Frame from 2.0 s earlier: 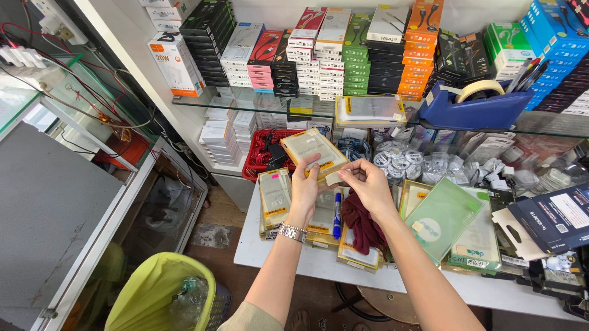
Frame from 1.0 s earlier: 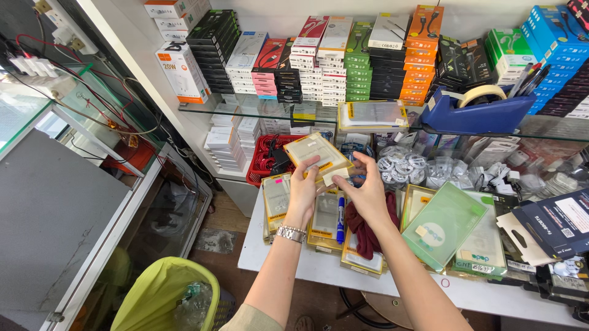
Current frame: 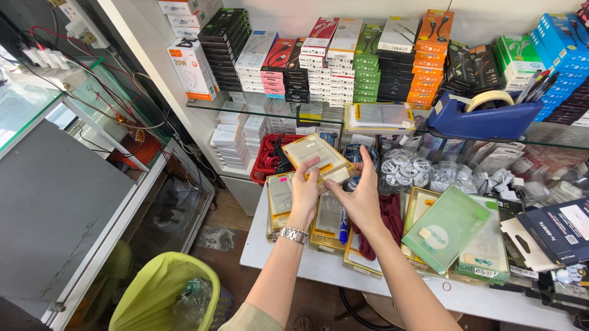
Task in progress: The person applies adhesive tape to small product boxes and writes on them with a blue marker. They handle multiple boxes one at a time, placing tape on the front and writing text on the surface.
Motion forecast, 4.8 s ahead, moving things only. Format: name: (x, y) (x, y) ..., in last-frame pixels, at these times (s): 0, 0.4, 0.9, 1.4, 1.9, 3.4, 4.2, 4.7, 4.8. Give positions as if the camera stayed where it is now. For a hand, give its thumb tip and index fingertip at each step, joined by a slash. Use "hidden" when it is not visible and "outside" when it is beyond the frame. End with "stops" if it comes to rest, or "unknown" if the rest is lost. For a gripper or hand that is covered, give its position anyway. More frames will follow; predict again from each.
yellow-edged clear phone case box: (318, 159) (313, 151) (313, 150) (320, 162) (324, 177) (329, 196) (328, 184) stops
blue marker: (344, 223) (344, 223) (344, 223) (344, 223) (344, 223) (344, 223) (344, 226) (352, 206) (350, 205)
blue marker cap: (344, 204) (344, 204) (344, 204) (344, 204) (344, 204) (344, 204) (342, 205) (337, 184) (333, 185)
small strip of masking tape: (338, 177) (338, 180) (334, 180) (333, 183) (331, 190) (329, 184) (327, 173) stops
left hand: (317, 168)/(321, 158) (316, 168)/(318, 154) (315, 166)/(317, 153) (316, 167)/(324, 162) (312, 171)/(324, 172) (323, 182)/(322, 183) (322, 186)/(315, 177) (319, 187)/(328, 180) (319, 188)/(327, 183)
right hand: (330, 184)/(366, 151) (330, 184)/(364, 151) (342, 170)/(367, 145) (331, 188)/(331, 179) (340, 197)/(336, 182) (336, 183)/(337, 185) (339, 223)/(348, 211) (338, 190)/(339, 193) (334, 191)/(338, 192)

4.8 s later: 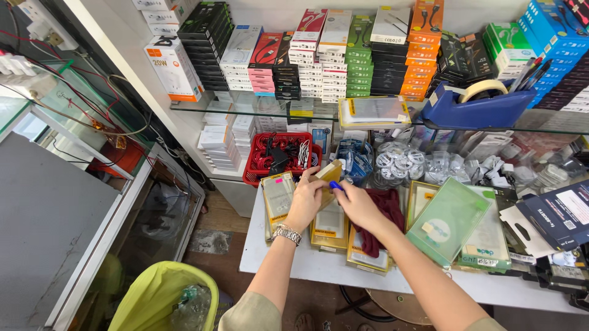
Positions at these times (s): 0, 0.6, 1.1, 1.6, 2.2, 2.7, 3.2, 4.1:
blue marker: (352, 205) (348, 208) (375, 187) (361, 165) (350, 156) (341, 161) stops
blue marker cap: (334, 185) (334, 194) (332, 195) (329, 195) (303, 179) stops
left hand: (320, 188)/(328, 183) (331, 199)/(336, 188) (331, 201)/(328, 191) (330, 199)/(326, 188) (320, 183)/(314, 180) (318, 181)/(311, 182) stops
right hand: (334, 190)/(339, 191) (333, 199)/(337, 192) (368, 166)/(360, 168) (341, 162)/(339, 156) (330, 163)/(329, 163) (323, 168)/(329, 167) stops

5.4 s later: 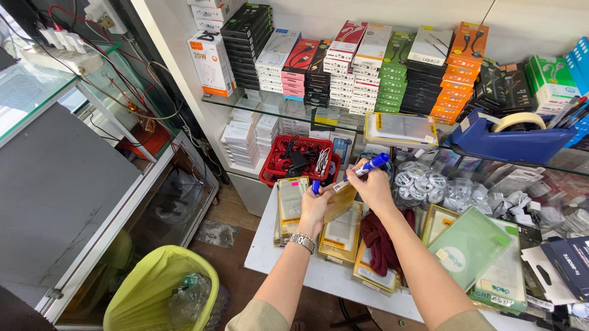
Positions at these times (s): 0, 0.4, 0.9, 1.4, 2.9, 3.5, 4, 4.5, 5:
yellow-edged clear phone case box: (340, 200) (340, 199) (340, 199) (340, 199) (341, 198) (343, 198) (348, 193) (295, 194) (295, 201)
blue marker: (367, 168) (366, 167) (369, 166) (368, 167) (373, 164) (402, 166) (378, 185) (320, 189) (316, 194)
blue marker cap: (316, 187) (316, 186) (316, 186) (316, 186) (316, 185) (316, 189) (321, 184) (268, 191) (275, 201)
small strip of masking tape: (341, 185) (341, 184) (342, 184) (342, 184) (345, 184) (346, 189) (360, 204) (300, 219) (303, 230)
left hand: (332, 191)/(322, 192) (332, 191)/(322, 192) (332, 191)/(322, 191) (332, 190)/(322, 192) (333, 191)/(322, 190) (333, 196)/(321, 197) (334, 198)/(332, 179) (282, 196)/(272, 198) (283, 208)/(278, 207)
right hand: (348, 172)/(355, 174) (347, 173)/(354, 175) (349, 171)/(356, 174) (350, 171)/(357, 174) (354, 169)/(362, 171) (381, 163)/(381, 163) (360, 186)/(363, 176) (304, 193)/(312, 177) (307, 197)/(311, 185)

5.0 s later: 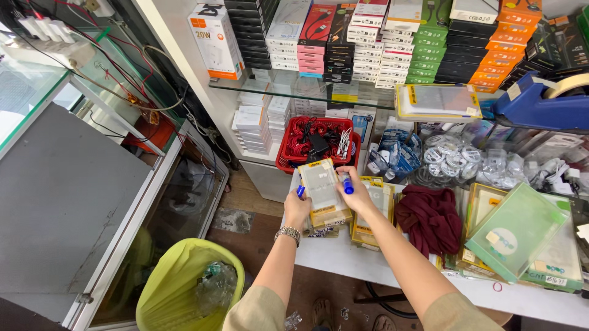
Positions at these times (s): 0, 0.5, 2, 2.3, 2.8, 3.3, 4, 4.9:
yellow-edged clear phone case box: (322, 190) (340, 200) stops
yellow-edged clear phone case box: (372, 210) (372, 210) (372, 210) (373, 209) (380, 209) (395, 165) (403, 175) (415, 177)
blue marker: (346, 182) (412, 179) (429, 203) (391, 212) (398, 208) (443, 172) (448, 172) (460, 174)
blue marker cap: (300, 191) (352, 180) (361, 203) (356, 210) (368, 201) (350, 171) (356, 177) (367, 183)
left hand: (309, 199)/(304, 198) (365, 187)/(356, 182) (374, 209)/(361, 208) (367, 219)/(353, 214) (371, 215)/(363, 206) (371, 180)/(358, 177) (379, 182)/(361, 180) (391, 185)/(374, 188)
right hand: (336, 186)/(339, 172) (398, 170)/(397, 167) (420, 203)/(413, 193) (384, 220)/(386, 200) (394, 212)/(393, 195) (421, 175)/(434, 157) (429, 171)/(436, 159) (440, 172)/(445, 160)

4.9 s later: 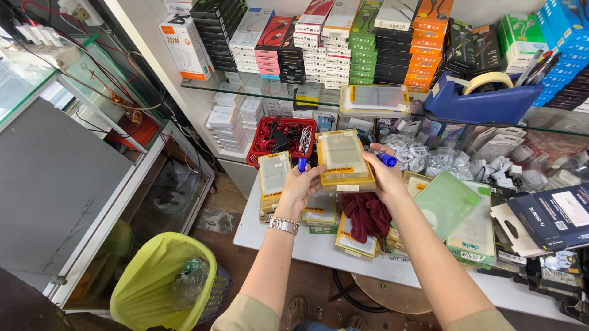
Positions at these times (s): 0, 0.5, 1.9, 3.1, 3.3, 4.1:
yellow-edged clear phone case box: (345, 160) (353, 168) (330, 155) (283, 164) (281, 166) (277, 159)
blue marker: (383, 157) (387, 160) (368, 151) (321, 164) (315, 162) (312, 159)
blue marker cap: (302, 165) (316, 179) (295, 164) (257, 175) (251, 173) (246, 171)
left hand: (323, 166)/(308, 169) (336, 180)/(323, 184) (314, 172)/(301, 170) (273, 174)/(262, 178) (268, 172)/(257, 176) (262, 166)/(254, 172)
right hand: (365, 155)/(372, 146) (371, 163)/(377, 151) (351, 153)/(359, 141) (309, 168)/(313, 160) (303, 166)/(305, 158) (298, 161)/(303, 153)

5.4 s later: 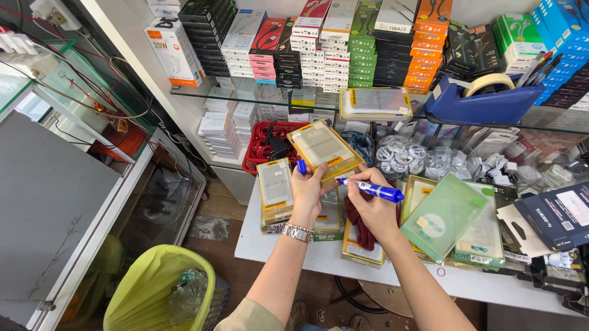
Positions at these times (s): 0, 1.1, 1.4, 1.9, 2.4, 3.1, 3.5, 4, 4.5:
blue marker: (372, 188) (375, 186) (372, 186) (389, 183) (381, 185) (377, 184) (376, 184) (375, 182) (380, 182)
right hand: (348, 182)/(352, 182) (352, 182)/(355, 180) (350, 182)/(354, 182) (366, 176)/(369, 172) (356, 180)/(361, 178) stops

